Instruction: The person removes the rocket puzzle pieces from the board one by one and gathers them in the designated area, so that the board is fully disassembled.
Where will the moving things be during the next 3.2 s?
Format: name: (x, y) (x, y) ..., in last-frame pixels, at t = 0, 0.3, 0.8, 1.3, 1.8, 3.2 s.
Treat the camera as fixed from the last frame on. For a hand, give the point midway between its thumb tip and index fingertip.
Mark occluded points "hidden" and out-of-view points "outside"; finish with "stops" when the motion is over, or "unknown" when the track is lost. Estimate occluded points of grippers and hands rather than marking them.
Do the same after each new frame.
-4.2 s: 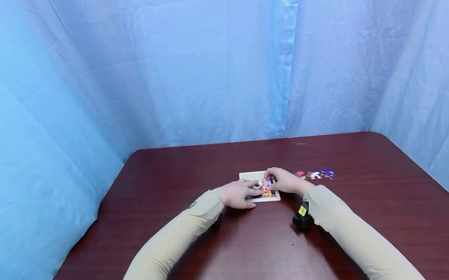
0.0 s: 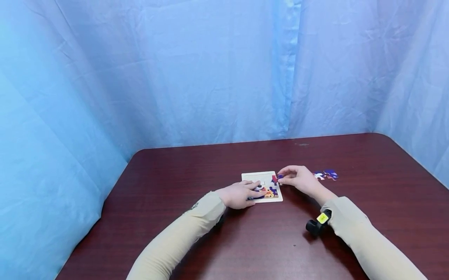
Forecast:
purple and red puzzle piece: hidden (281, 179) (288, 183) (302, 183) (317, 180) (337, 184)

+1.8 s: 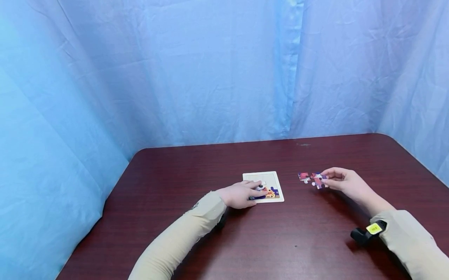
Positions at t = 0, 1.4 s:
purple and red puzzle piece: (319, 181) (338, 185)
right hand: (323, 178) (342, 181)

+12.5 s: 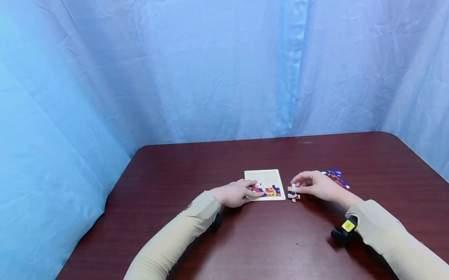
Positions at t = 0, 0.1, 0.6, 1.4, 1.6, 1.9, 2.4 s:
white and orange puzzle piece with black dot: hidden (296, 194) (318, 193) (328, 186) stops

